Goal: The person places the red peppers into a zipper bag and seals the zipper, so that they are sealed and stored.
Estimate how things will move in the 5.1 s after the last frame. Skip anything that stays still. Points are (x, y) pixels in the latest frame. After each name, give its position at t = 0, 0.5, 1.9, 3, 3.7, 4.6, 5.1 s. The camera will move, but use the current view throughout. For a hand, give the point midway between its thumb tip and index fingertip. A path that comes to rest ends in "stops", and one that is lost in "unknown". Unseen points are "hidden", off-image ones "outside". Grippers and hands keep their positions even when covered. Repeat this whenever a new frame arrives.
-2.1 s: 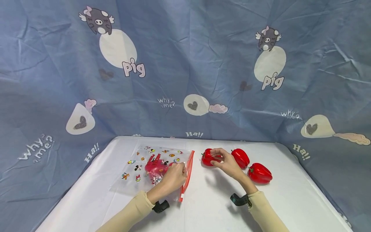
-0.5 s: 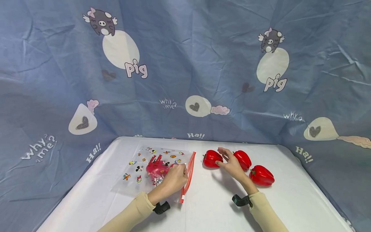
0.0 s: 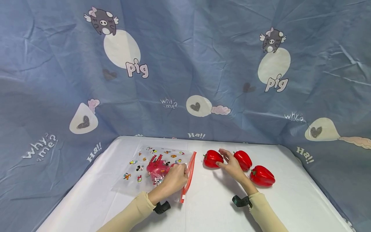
red bell pepper: (213, 159) (213, 159) (213, 159) (213, 158) (210, 159) (207, 162) (206, 164)
right hand: (214, 156) (215, 157) (214, 160) (214, 158) (212, 159) (209, 160) (207, 162)

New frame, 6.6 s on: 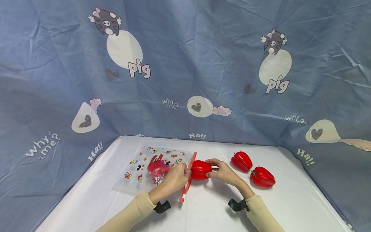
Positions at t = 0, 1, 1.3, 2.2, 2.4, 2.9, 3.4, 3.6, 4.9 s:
red bell pepper: (201, 170) (198, 174) (197, 174) (193, 176) (192, 177) (190, 177) (188, 178) (187, 178) (183, 179)
red bell pepper: (158, 168) (158, 168) (156, 167) (153, 166) (152, 166) (152, 165) (151, 163) (151, 163) (148, 162)
red bell pepper: (174, 170) (174, 170) (174, 170) (171, 170) (170, 170) (168, 170) (167, 169) (166, 169) (165, 167)
right hand: (202, 168) (199, 172) (198, 173) (195, 173) (194, 174) (193, 175) (192, 175) (191, 176) (185, 178)

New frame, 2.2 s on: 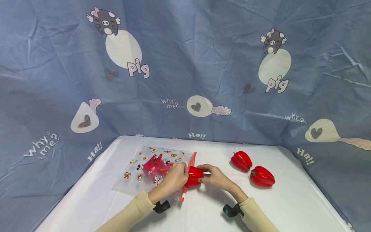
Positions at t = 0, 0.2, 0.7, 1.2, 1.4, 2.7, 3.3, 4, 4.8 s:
red bell pepper: (193, 176) (192, 177) (189, 177) (188, 178) (187, 178) (183, 179) (181, 180) hidden hidden
red bell pepper: (152, 166) (152, 166) (151, 165) (151, 163) (150, 163) (147, 162) stops
red bell pepper: (170, 170) (170, 170) (168, 170) (167, 169) (166, 169) (164, 166) (163, 166) stops
right hand: (194, 173) (193, 174) (192, 175) (191, 175) (191, 176) (185, 178) (183, 179) (181, 181) (184, 179)

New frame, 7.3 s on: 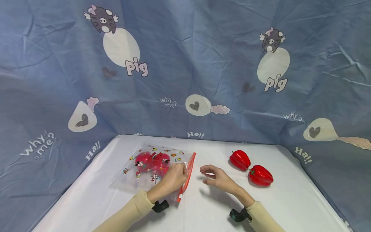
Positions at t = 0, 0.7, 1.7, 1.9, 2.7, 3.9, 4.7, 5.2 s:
right hand: (198, 175) (210, 180) (229, 183) (233, 181) (249, 173) (262, 171) (262, 173) (261, 175)

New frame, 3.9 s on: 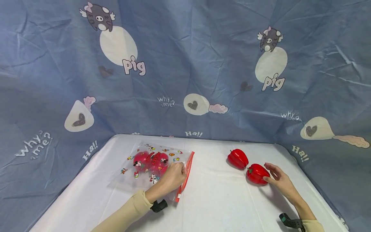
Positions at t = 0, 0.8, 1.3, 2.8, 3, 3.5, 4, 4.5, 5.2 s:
red bell pepper: (259, 174) (259, 174) (258, 174) (252, 174) (251, 174) (246, 176) (241, 177) (234, 178) (222, 174)
right hand: (260, 170) (259, 172) (259, 173) (253, 173) (252, 173) (247, 174) (241, 176) (234, 177) (223, 173)

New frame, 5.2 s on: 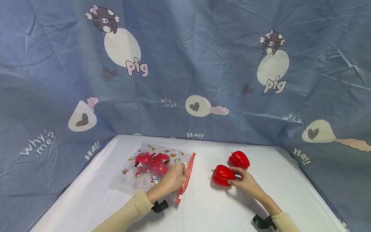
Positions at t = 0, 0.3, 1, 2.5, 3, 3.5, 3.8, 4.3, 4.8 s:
red bell pepper: (224, 175) (219, 174) (209, 173) (195, 171) (192, 172) (190, 172) (188, 171) (185, 169) (182, 167)
right hand: (225, 174) (220, 174) (210, 171) (196, 170) (193, 171) (193, 171) (192, 171) (190, 170) (185, 169)

